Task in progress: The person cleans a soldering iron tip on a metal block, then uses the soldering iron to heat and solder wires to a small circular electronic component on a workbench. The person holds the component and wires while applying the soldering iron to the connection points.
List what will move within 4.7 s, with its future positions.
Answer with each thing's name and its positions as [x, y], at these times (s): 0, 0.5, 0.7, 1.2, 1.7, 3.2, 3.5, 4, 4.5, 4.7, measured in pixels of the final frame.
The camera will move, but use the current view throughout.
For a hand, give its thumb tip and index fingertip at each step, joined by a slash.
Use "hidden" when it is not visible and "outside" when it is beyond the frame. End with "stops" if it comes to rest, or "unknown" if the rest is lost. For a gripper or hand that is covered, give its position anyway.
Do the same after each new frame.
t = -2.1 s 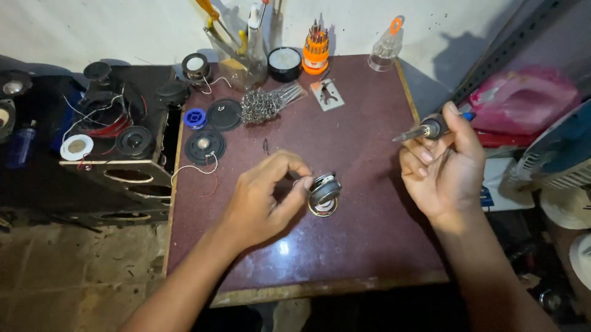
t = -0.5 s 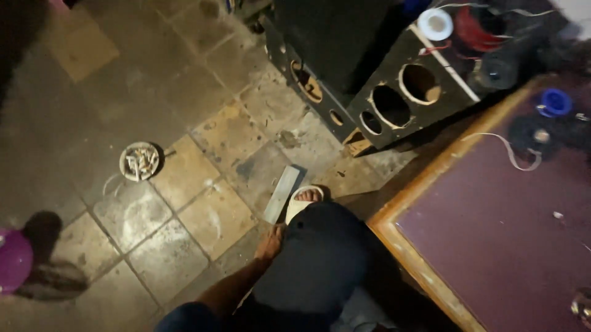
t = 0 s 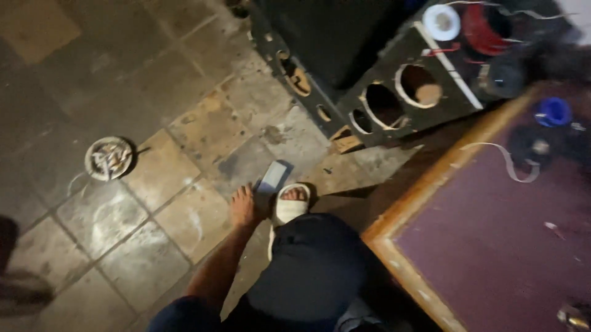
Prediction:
blue-handled soldering iron: hidden [566, 184] [552, 178] [510, 180] [469, 214] [455, 215] [465, 214] [464, 214] [476, 208] [466, 209]
gray rectangular sharpening block: [268, 187] [198, 249] [150, 271] [250, 216] [328, 213] [336, 233] [336, 234] [335, 234] stops
left hand: [255, 193]/[251, 183] [199, 275]/[199, 271] [167, 302]/[163, 284] [241, 236]/[243, 194] [316, 211]/[318, 176] [329, 231]/[339, 184] [326, 233]/[340, 185] [326, 235]/[338, 187] [321, 232]/[337, 188] [315, 229]/[339, 193]

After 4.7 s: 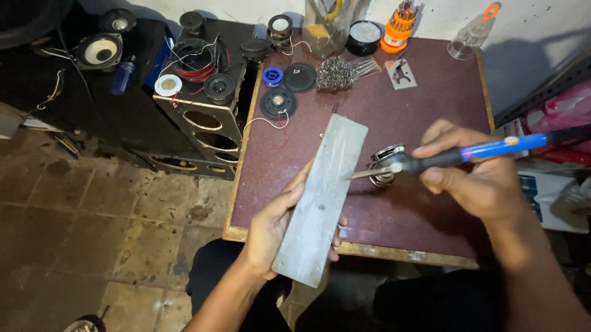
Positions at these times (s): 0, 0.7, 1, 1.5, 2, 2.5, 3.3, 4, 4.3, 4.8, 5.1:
blue-handled soldering iron: [443, 160] [467, 140] [467, 139] [458, 154] [469, 135] [463, 133] [468, 128] [468, 132] [461, 133] [449, 136] [452, 136]
right hand: [426, 176]/[419, 155] [449, 156]/[444, 137] [449, 156]/[442, 137] [445, 165]/[438, 145] [453, 148]/[448, 131] [456, 118]/[470, 146] [460, 111]/[471, 137] [453, 118]/[464, 138] [446, 121]/[455, 140] [441, 120]/[452, 140] [448, 121]/[457, 138]

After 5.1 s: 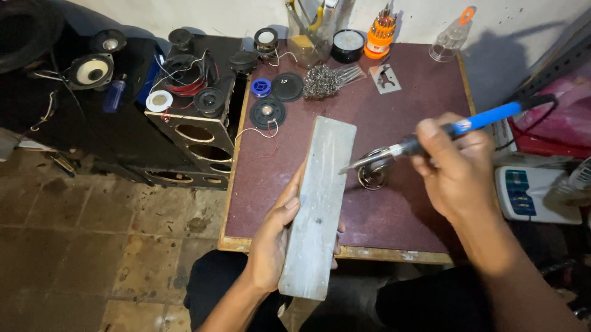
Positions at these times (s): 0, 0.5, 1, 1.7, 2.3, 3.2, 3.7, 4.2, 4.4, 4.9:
blue-handled soldering iron: [434, 136] [446, 123] [435, 134] [460, 121] [443, 132] [444, 126] [451, 129] [432, 138] [453, 127] [440, 121]
right hand: [429, 122]/[439, 138] [437, 110]/[450, 132] [430, 118]/[441, 136] [464, 121]/[450, 117] [436, 144]/[430, 124] [435, 141]/[433, 122] [441, 145]/[441, 125] [427, 152]/[426, 131] [441, 143]/[441, 122] [446, 119]/[432, 116]

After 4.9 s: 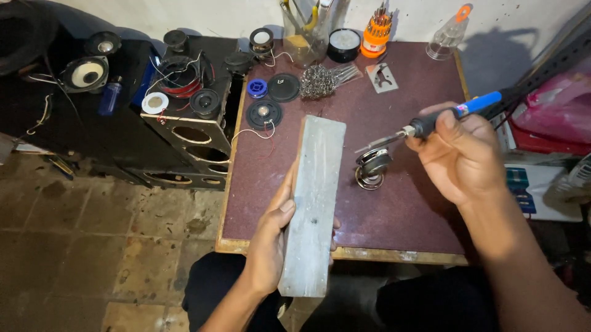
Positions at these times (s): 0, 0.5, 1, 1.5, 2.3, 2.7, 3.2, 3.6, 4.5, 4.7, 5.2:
blue-handled soldering iron: [436, 120] [426, 126] [428, 127] [423, 132] [432, 128] [435, 128] [444, 128] [442, 124] [447, 123] [431, 130] [437, 122]
right hand: [442, 117]/[428, 115] [418, 112]/[432, 128] [425, 119]/[430, 128] [417, 147]/[411, 127] [426, 143]/[419, 126] [432, 143]/[426, 126] [442, 141]/[437, 124] [438, 132]/[431, 117] [440, 107]/[455, 126] [422, 114]/[443, 138] [430, 106]/[453, 129]

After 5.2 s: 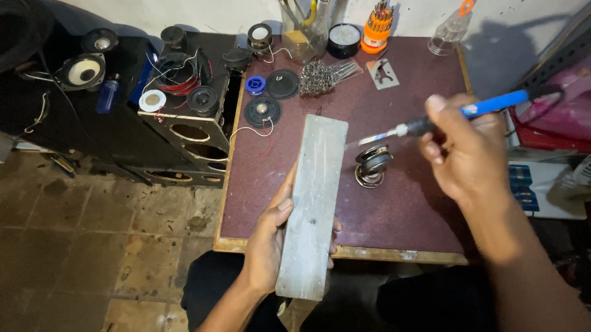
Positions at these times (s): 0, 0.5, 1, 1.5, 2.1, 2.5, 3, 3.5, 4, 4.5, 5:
blue-handled soldering iron: [440, 120] [439, 123] [426, 131] [434, 118] [449, 118] [445, 131] [440, 133] [427, 128] stops
right hand: [432, 103]/[455, 126] [428, 105]/[448, 130] [420, 114]/[436, 130] [424, 104]/[444, 126] [455, 117]/[444, 115] [444, 145]/[435, 124] [436, 147]/[427, 128] [420, 117]/[427, 132] [415, 110]/[441, 132] [415, 109]/[441, 132] [419, 107]/[444, 129]

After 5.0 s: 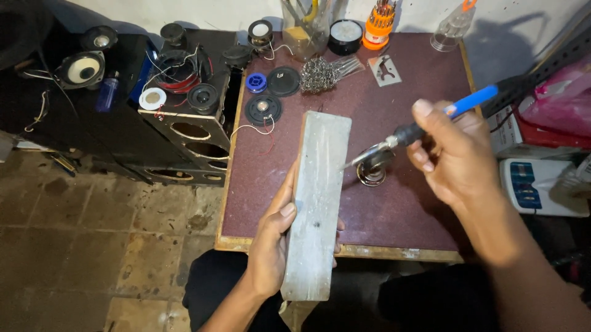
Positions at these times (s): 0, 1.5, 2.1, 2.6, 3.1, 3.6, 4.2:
blue-handled soldering iron: [427, 124] [434, 122] [428, 122] [438, 124] [430, 122] [417, 136] [424, 132]
left hand: [293, 204]/[304, 152] [290, 203]/[302, 155] [290, 203]/[304, 153] [300, 201]/[291, 158] stops
right hand: [421, 104]/[446, 126] [432, 103]/[448, 126] [421, 107]/[446, 134] [435, 108]/[445, 126] [421, 109]/[431, 127] [410, 121]/[419, 135] [409, 139]/[410, 121]

